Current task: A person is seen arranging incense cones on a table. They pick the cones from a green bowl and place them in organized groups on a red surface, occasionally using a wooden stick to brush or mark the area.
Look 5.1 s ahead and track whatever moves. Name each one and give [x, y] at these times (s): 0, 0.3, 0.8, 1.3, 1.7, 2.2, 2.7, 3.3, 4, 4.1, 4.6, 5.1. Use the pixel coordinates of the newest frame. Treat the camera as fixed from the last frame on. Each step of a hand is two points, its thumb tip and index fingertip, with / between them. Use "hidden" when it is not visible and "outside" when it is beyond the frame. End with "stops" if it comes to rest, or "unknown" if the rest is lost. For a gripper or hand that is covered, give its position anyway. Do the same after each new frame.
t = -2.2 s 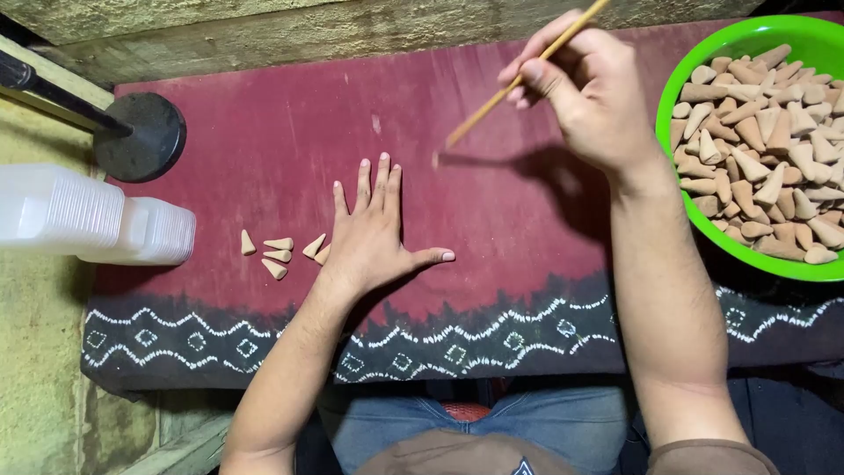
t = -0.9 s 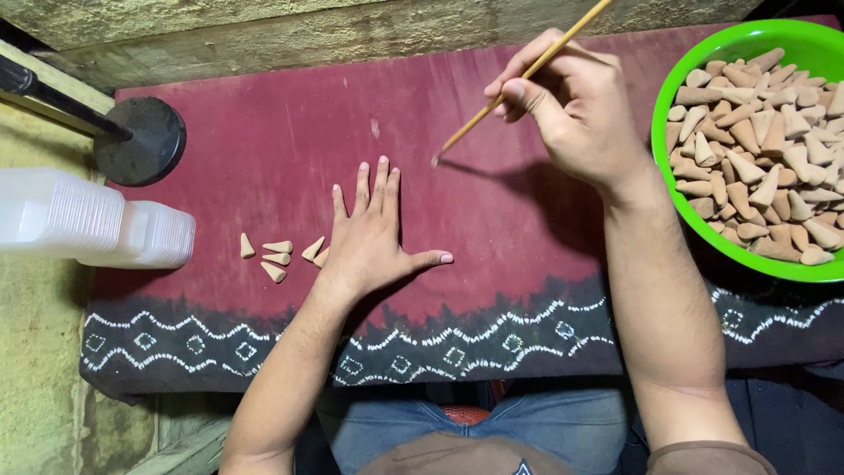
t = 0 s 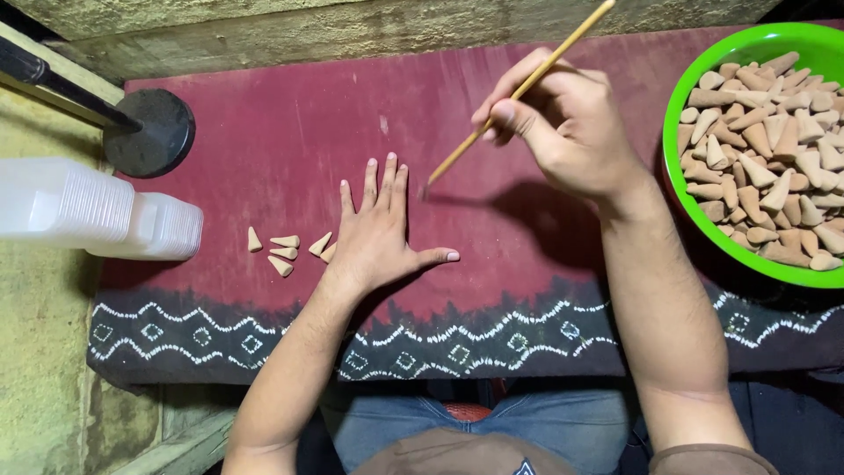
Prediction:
long wooden paintbrush: [518, 95] [533, 72] [500, 106] [526, 157] [575, 132] [594, 120] [601, 123] [580, 118] [587, 119] [572, 123] [592, 115] [609, 101]
left hand: [460, 255]/[401, 164] [459, 255]/[400, 165] [460, 248]/[403, 163] [452, 237]/[401, 168] [459, 261]/[398, 168] [459, 264]/[400, 167] [460, 265]/[398, 162] [460, 252]/[404, 162] unknown
right hand: [489, 104]/[483, 112] [510, 68]/[499, 81] [469, 118]/[478, 115] [466, 168]/[471, 170] [539, 129]/[542, 140] [554, 133]/[557, 124] [560, 145]/[568, 138] [561, 121]/[568, 125] [565, 120]/[571, 125] [553, 125]/[558, 131] [569, 114]/[575, 120] [575, 114]/[576, 114]

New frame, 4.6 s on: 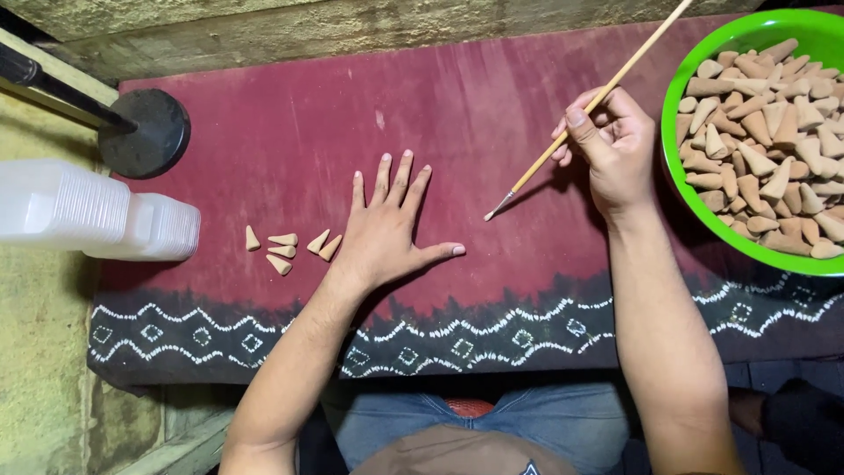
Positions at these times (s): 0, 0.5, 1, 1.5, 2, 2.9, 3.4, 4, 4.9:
long wooden paintbrush: [589, 107] [607, 92] [608, 95] [639, 91] [583, 109] [508, 105] [482, 41] [483, 42] [545, 313]
left hand: [463, 249]/[426, 166] [462, 252]/[425, 168] [464, 253]/[425, 169] [463, 255]/[425, 169] [464, 262]/[425, 169] [458, 238]/[413, 169] [419, 153]/[400, 137] [407, 122]/[388, 98] [423, 289]/[408, 291]
right hand: [567, 107]/[572, 113] [572, 107]/[574, 106] [574, 108]/[576, 107] [600, 98]/[598, 103] [554, 126]/[558, 126] [456, 93]/[457, 89] [458, 35]/[464, 39] [467, 32]/[469, 35] [513, 303]/[513, 302]

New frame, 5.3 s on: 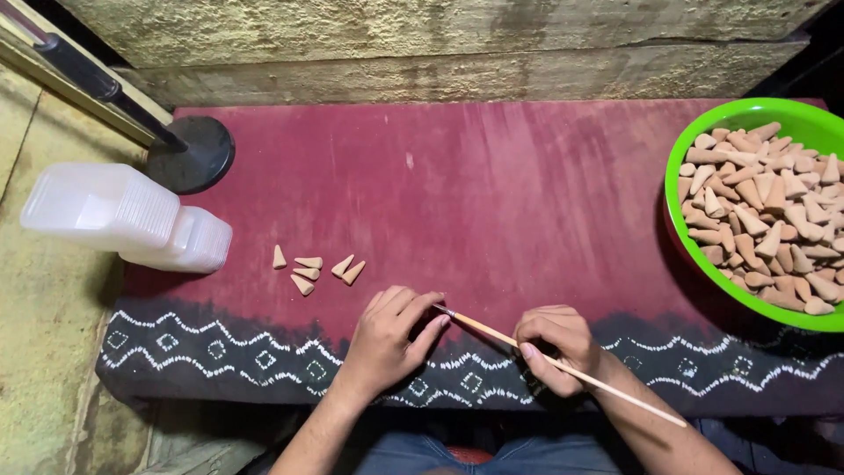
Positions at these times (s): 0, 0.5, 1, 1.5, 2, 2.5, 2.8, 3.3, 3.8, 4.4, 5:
long wooden paintbrush: [559, 365] [564, 366] [566, 329] [575, 312] [544, 248] [519, 233] [550, 195] [586, 227] [671, 237] [689, 239] [746, 135]
left hand: [447, 318]/[441, 298] [445, 316]/[442, 308] [454, 325]/[441, 290] [452, 331]/[435, 318] [418, 339]/[385, 303] [423, 347]/[388, 303] [424, 348]/[389, 305] [424, 346]/[390, 304] [452, 362]/[409, 308] [533, 401]/[536, 351] [551, 372]/[541, 331]
right hand: [522, 344]/[523, 349] [523, 342]/[523, 348] [538, 300]/[536, 316] [542, 277]/[545, 293] [496, 233]/[497, 231] [476, 235]/[479, 234] [513, 182]/[514, 175] [546, 228]/[540, 230] [623, 241]/[622, 251] [647, 262]/[646, 260] [698, 140]/[700, 149]

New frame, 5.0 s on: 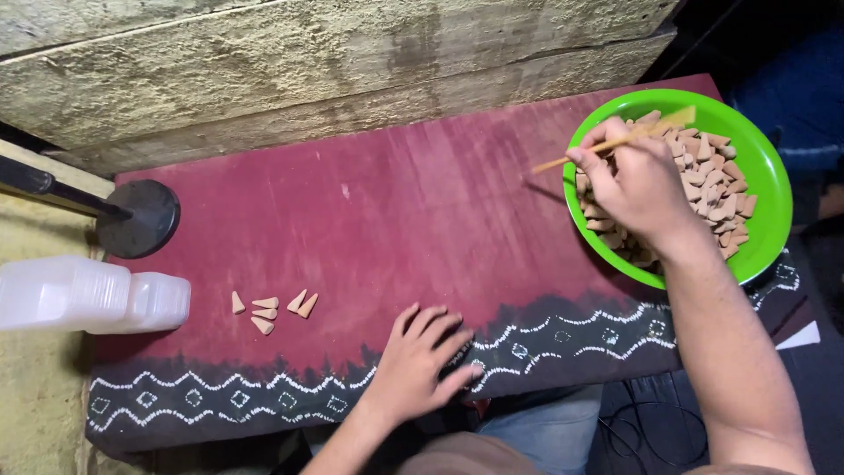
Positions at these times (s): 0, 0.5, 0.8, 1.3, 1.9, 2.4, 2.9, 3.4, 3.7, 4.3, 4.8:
long wooden paintbrush: [611, 142] [570, 96] [576, 86] [591, 89] [572, 105] [569, 105] [595, 103] [600, 98] [567, 112] [583, 103] [566, 105]
left hand: [481, 370]/[472, 334] [557, 311]/[559, 271] [555, 308]/[557, 271] stops
right hand: [575, 150]/[579, 157] [544, 107]/[558, 104] [550, 92]/[565, 95] [576, 76]/[582, 86] [550, 106]/[557, 110] [547, 104]/[553, 107] [556, 96]/[569, 103] [552, 93]/[567, 100] [540, 129]/[540, 133] [550, 103]/[555, 112] [538, 106]/[530, 111]

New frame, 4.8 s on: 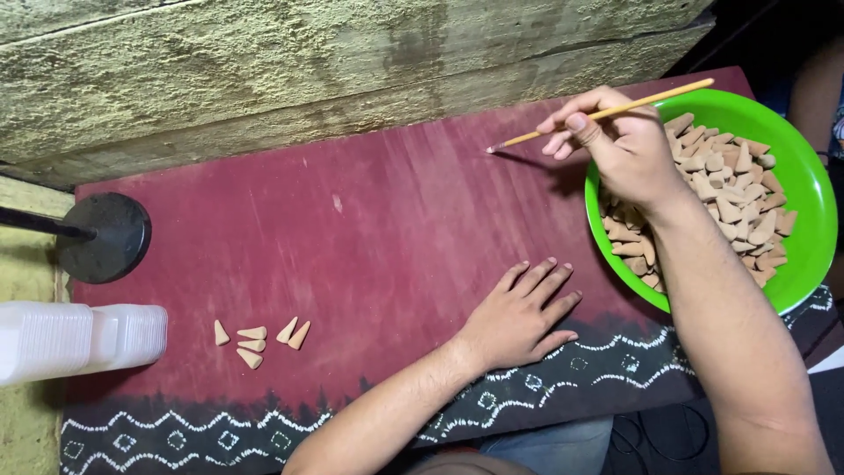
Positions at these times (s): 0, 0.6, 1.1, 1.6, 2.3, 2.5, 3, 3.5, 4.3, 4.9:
long wooden paintbrush: [601, 115] [572, 119] [608, 95] [576, 126] [456, 281] [445, 280] [455, 263] [456, 266] [466, 269] [423, 212]
left hand: [576, 336]/[576, 293] [574, 337]/[577, 293] [574, 337]/[577, 294] [574, 338]/[575, 298] [381, 322]/[371, 291] [362, 343]/[347, 316] [343, 325]/[329, 295] [341, 320]/[327, 292] [341, 320]/[327, 292] [359, 332]/[323, 288]
right hand: [568, 116]/[557, 121] [551, 115]/[538, 125] [588, 92]/[584, 98] [548, 126]/[549, 139] [455, 290]/[435, 285] [459, 297]/[441, 293] [475, 283]/[442, 272] [471, 284]/[443, 273] [467, 286]/[446, 273] [415, 210]/[402, 206]

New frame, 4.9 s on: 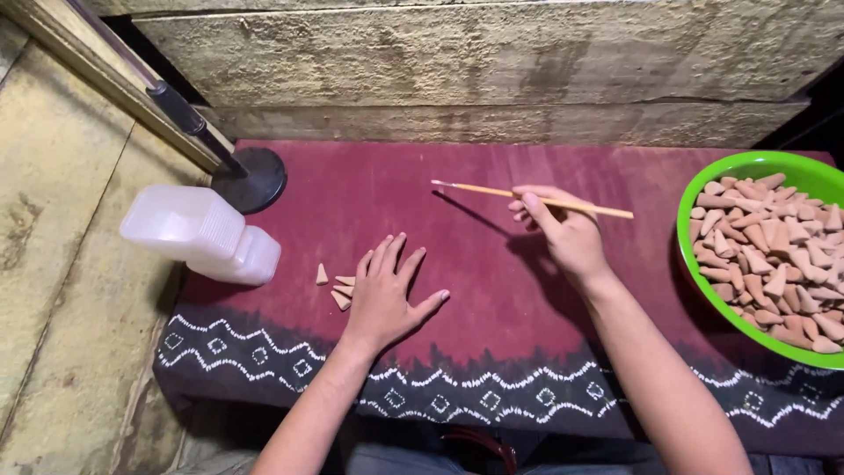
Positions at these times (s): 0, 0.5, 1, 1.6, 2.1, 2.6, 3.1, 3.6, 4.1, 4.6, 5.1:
long wooden paintbrush: [531, 198] [534, 175] [540, 200] [543, 195] [544, 199] [570, 181] [573, 190] [561, 193] [583, 184] [558, 193] [606, 180]
right hand: [526, 194]/[513, 191] [520, 168]/[520, 170] [526, 193]/[526, 203] [531, 188]/[528, 187] [542, 187]/[531, 198] [563, 171]/[557, 178] [578, 179]/[561, 187] [563, 181]/[551, 190] [577, 175]/[566, 181] [552, 184]/[544, 192] [602, 167]/[588, 174]

